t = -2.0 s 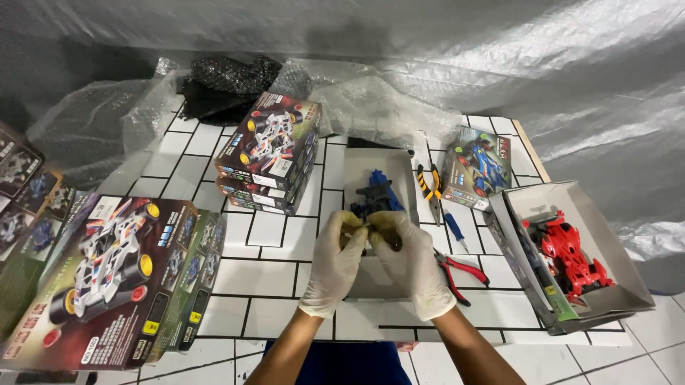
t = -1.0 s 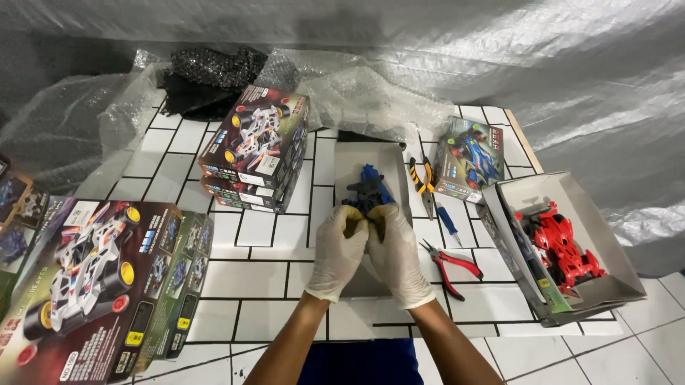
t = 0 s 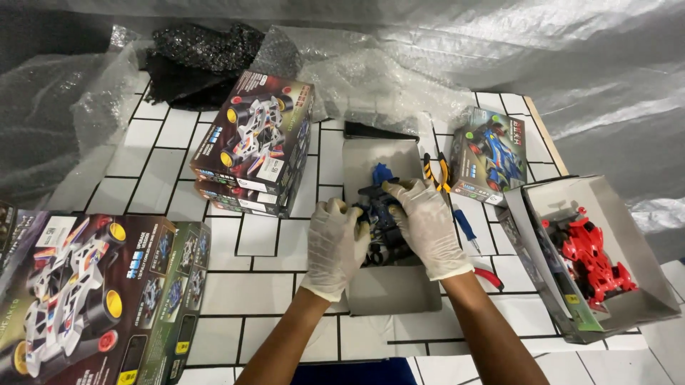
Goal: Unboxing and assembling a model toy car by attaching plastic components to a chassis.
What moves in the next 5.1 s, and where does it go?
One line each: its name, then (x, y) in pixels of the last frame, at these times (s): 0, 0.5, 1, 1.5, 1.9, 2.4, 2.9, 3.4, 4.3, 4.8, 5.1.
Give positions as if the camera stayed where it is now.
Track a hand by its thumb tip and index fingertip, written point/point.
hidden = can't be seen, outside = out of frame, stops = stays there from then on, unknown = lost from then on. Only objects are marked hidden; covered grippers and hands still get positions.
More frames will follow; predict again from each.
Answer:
black toy car chassis: (379, 209) (396, 198) (389, 220) (382, 228) (376, 225) (384, 230) (378, 236) (367, 219) (379, 225) (366, 207) (377, 206)
left hand: (363, 225)/(357, 219) (387, 196)/(379, 186) (389, 204)/(380, 196) (386, 208)/(378, 196) (381, 206)/(376, 193) (389, 211)/(381, 195) (386, 218)/(381, 200) (372, 202)/(369, 191) (385, 207)/(379, 194) (355, 195)/(351, 183) (364, 194)/(357, 184)
right hand: (394, 209)/(390, 193) (400, 185)/(404, 168) (391, 199)/(390, 193) (387, 207)/(384, 190) (385, 207)/(382, 190) (386, 210)/(385, 191) (387, 217)/(383, 198) (408, 196)/(393, 183) (394, 199)/(392, 196) (401, 193)/(397, 191) (387, 206)/(391, 201)

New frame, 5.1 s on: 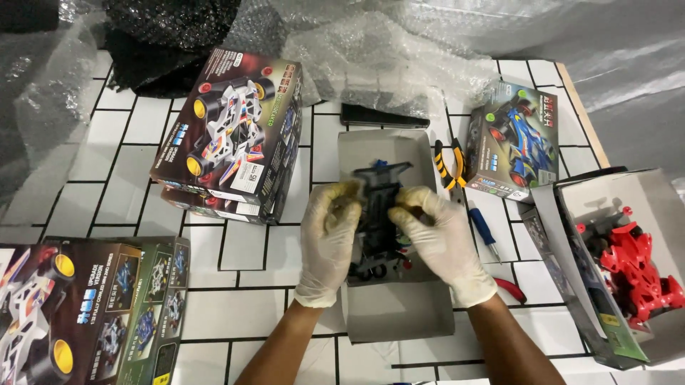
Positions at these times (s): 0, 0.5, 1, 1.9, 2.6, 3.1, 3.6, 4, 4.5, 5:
black toy car chassis: (378, 216) (397, 194) (405, 187) (402, 179) (400, 178) (412, 170) (420, 184) (419, 181) (400, 182) (402, 195)
blue toy car body shell: (382, 168) (382, 168) (382, 168) (382, 168) (391, 205) (389, 189) (391, 185) (366, 178) (374, 151) (379, 178)
left hand: (362, 201)/(353, 189) (362, 218)/(357, 196) (351, 212)/(352, 197) (371, 217)/(372, 193) (397, 235)/(380, 181) (357, 195)/(366, 180) (387, 218)/(381, 174) (366, 185)/(352, 170) (357, 167)/(356, 156) (373, 210)/(381, 193)
right hand: (390, 212)/(395, 205) (412, 192)/(418, 175) (400, 209)/(393, 191) (407, 195)/(406, 185) (393, 207)/(397, 190) (411, 193)/(417, 180) (425, 184)/(428, 177) (424, 187)/(426, 177) (388, 208)/(396, 188) (415, 191)/(413, 180)

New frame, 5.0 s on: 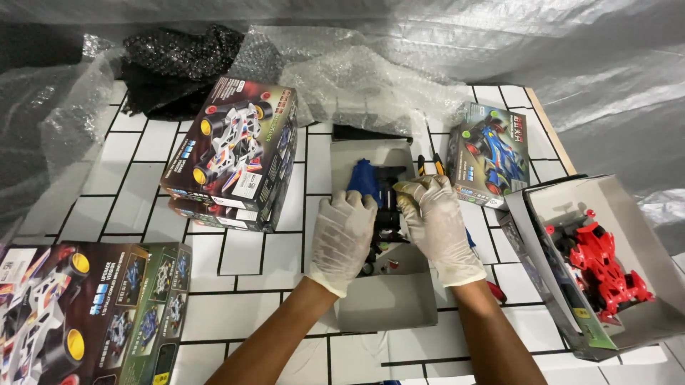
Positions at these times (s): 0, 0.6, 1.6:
black toy car chassis: (389, 203) (388, 201) (389, 184)
left hand: (362, 216)/(368, 200) (365, 216)/(359, 183) (337, 216)/(333, 197)
right hand: (400, 199)/(397, 189) (398, 210)/(401, 191) (411, 198)/(417, 170)

